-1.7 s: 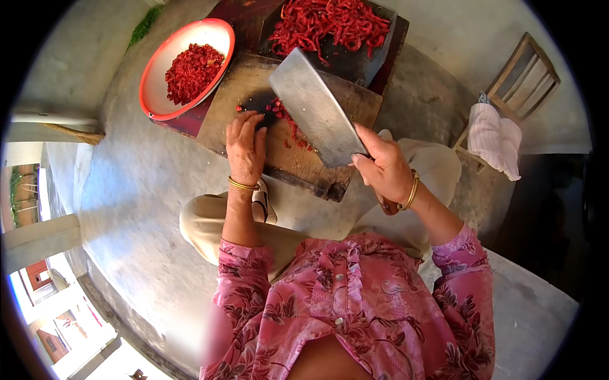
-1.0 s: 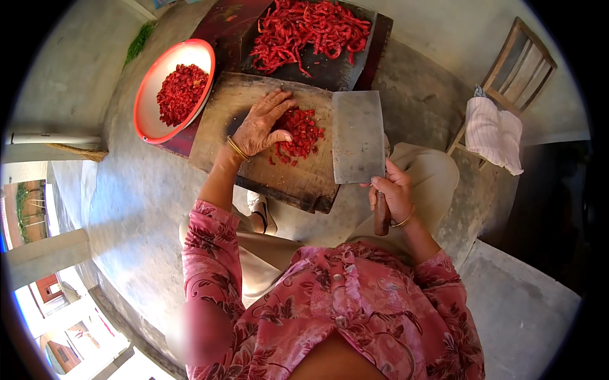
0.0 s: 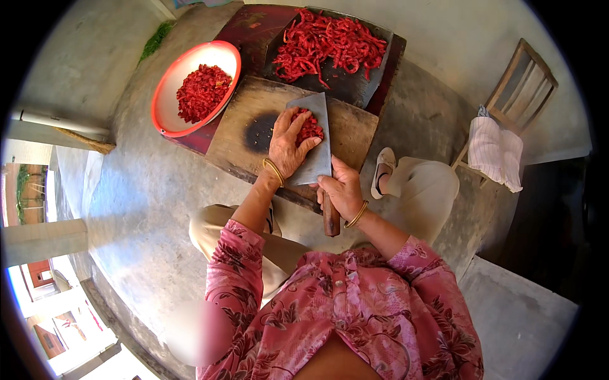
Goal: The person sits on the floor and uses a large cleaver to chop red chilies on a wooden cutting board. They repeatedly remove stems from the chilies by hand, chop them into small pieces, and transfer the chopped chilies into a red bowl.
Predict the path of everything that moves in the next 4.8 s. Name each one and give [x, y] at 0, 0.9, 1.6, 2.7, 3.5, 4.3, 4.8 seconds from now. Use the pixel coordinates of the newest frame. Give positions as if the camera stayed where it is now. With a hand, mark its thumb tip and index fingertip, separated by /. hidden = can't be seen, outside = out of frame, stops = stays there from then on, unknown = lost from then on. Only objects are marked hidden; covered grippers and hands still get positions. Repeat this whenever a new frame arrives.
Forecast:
large cleaver with wooden handle: [314, 152] [231, 50] [319, 129] [309, 149] [314, 148] stops
bunch of whole red chilies: hidden hidden hidden hidden hidden [332, 103] [349, 109]
left hand: [319, 141]/[308, 113] [185, 87]/[185, 90] [202, 107]/[209, 93] [261, 84]/[264, 80] [305, 78]/[303, 74] [308, 97]/[312, 80] [295, 87]/[286, 82]
right hand: [321, 177]/[315, 157] [252, 69]/[240, 58] [349, 157]/[338, 136] [345, 170]/[337, 160] [340, 171]/[326, 161] [331, 90]/[325, 91] [345, 91]/[339, 96]

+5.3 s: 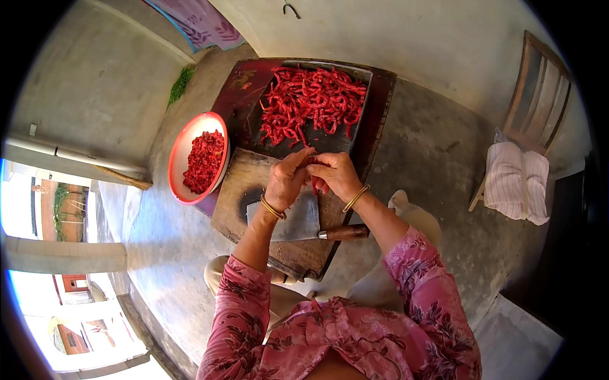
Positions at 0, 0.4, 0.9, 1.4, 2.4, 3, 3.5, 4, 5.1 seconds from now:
bunch of whole red chilies: [319, 180] [327, 162] [332, 163] [325, 175] [319, 179] [321, 169] [324, 168] [315, 177] [323, 176]
left hand: [306, 169]/[312, 150] [291, 143]/[297, 133] [291, 133]/[291, 129] [312, 161]/[325, 145] [312, 162]/[318, 149] [292, 125]/[290, 118] [277, 132]/[285, 125] [302, 173]/[309, 169] [297, 131]/[297, 131]
right hand: [309, 166]/[305, 169] [326, 143]/[322, 148] [330, 142]/[326, 146] [319, 155]/[316, 160] [315, 161]/[311, 166] [318, 151]/[314, 156] [322, 146]/[320, 156] [315, 157]/[313, 164] [321, 155]/[322, 165]

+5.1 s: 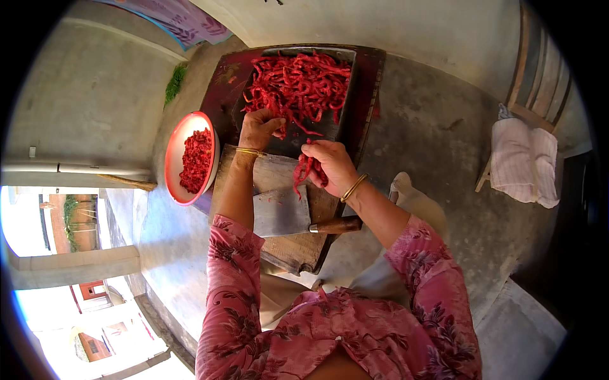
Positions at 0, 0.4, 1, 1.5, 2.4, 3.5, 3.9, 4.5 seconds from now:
left hand: [282, 121]/[282, 121] [275, 134]/[275, 127] [266, 150]/[268, 145] [274, 155]/[273, 144] [271, 145]/[270, 136] [286, 167]/[290, 160] [285, 169]/[290, 163] [286, 178]/[293, 162]
right hand: [304, 146]/[307, 156] [302, 145]/[304, 154] [301, 146]/[303, 152] [295, 153]/[293, 157] [300, 151]/[298, 152] [299, 152]/[297, 154] [300, 154]/[299, 156] [297, 159]/[298, 155]

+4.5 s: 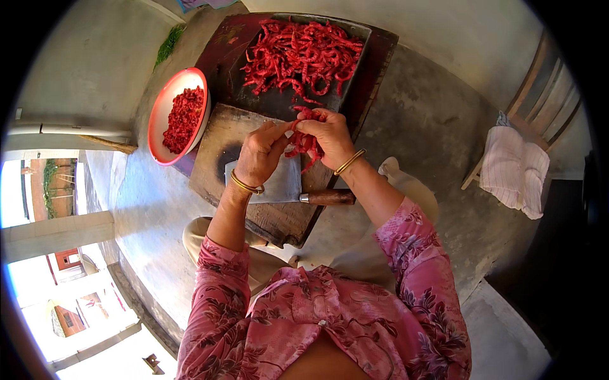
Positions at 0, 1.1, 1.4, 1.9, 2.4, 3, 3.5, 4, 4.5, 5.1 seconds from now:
bunch of whole red chilies: [304, 141] [302, 157] [298, 157] [301, 137] [302, 144] [302, 143] [304, 137] [303, 145] [303, 142] [307, 138]
left hand: [283, 141]/[293, 125] [287, 135]/[289, 133] [294, 111]/[296, 104] [284, 120]/[280, 124] [287, 140]/[285, 144] [275, 88]/[272, 87] [281, 131]/[277, 130] [284, 102]/[283, 99] [294, 98]/[282, 97] [282, 138]/[279, 136]
right hand: [298, 123]/[299, 119] [289, 142]/[287, 143] [282, 146]/[284, 145] [298, 118]/[296, 116] [294, 126]/[294, 129] [297, 124]/[295, 125] [304, 113]/[297, 114] [297, 123]/[297, 127] [298, 119]/[296, 121] [299, 117]/[299, 121]

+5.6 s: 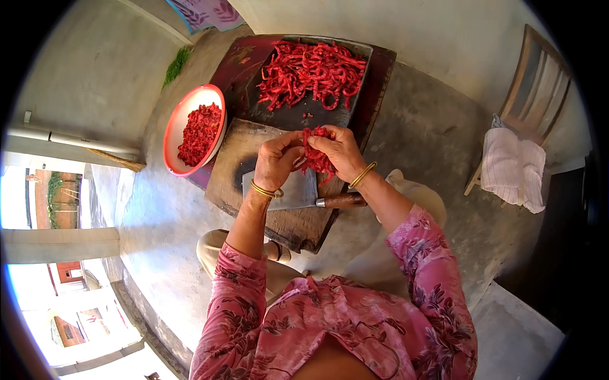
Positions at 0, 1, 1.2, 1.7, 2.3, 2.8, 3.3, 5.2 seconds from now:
large cleaver with wooden handle: [295, 192] [295, 192] [295, 192] [295, 192] [295, 192] [284, 187] [304, 177] [295, 187]
bunch of whole red chilies: [317, 155] [254, 196] [252, 194] [241, 183] [240, 176] [235, 174] [266, 182] [273, 189]
left hand: [299, 149]/[303, 135] [267, 203]/[249, 179] [261, 198]/[253, 181] [250, 188]/[248, 176] [244, 183]/[244, 173] [238, 179]/[233, 167] [269, 189]/[266, 175] [274, 200]/[275, 195]
right hand: [310, 138]/[309, 141] [253, 180]/[244, 183] [248, 183]/[239, 188] [240, 188]/[233, 188] [264, 193]/[267, 173] [332, 202]/[321, 193] [346, 214]/[353, 210] [335, 217]/[347, 211]

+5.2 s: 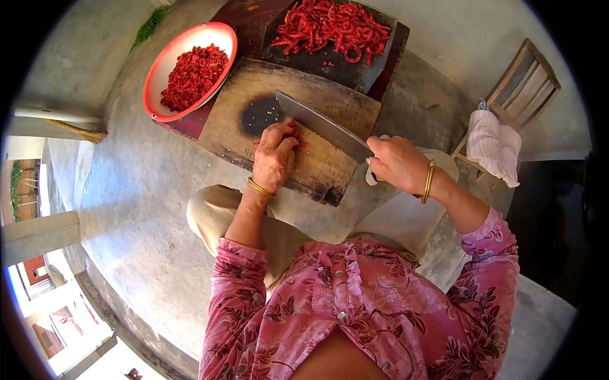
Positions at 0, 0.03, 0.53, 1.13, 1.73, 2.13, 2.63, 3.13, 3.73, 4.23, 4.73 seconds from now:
large cleaver with wooden handle: [327, 129] [327, 129] [328, 127] [319, 134] [307, 125] [324, 142] [279, 121] [317, 146] [297, 131] [310, 150] [293, 135]
bunch of whole red chilies: [290, 134] [290, 134] [294, 135] [296, 137] [300, 141] [297, 145] [294, 148] [293, 147] [289, 145] [292, 153] [293, 150]
left hand: [290, 147]/[294, 141] [291, 147]/[294, 141] [299, 146]/[299, 139] [301, 144]/[303, 138] [299, 147]/[302, 141] [298, 147]/[298, 141] [299, 156]/[301, 147] [296, 154]/[297, 149] [292, 159]/[296, 152] [293, 160]/[295, 154] [295, 157]/[296, 149]
right hand: [371, 162]/[383, 156] [371, 162]/[383, 156] [370, 155]/[383, 152] [367, 169]/[376, 164] [360, 156]/[362, 149] [379, 177]/[380, 169] [333, 151]/[337, 143] [377, 182]/[376, 174] [353, 164]/[353, 156] [371, 187]/[368, 176] [348, 161]/[350, 154]

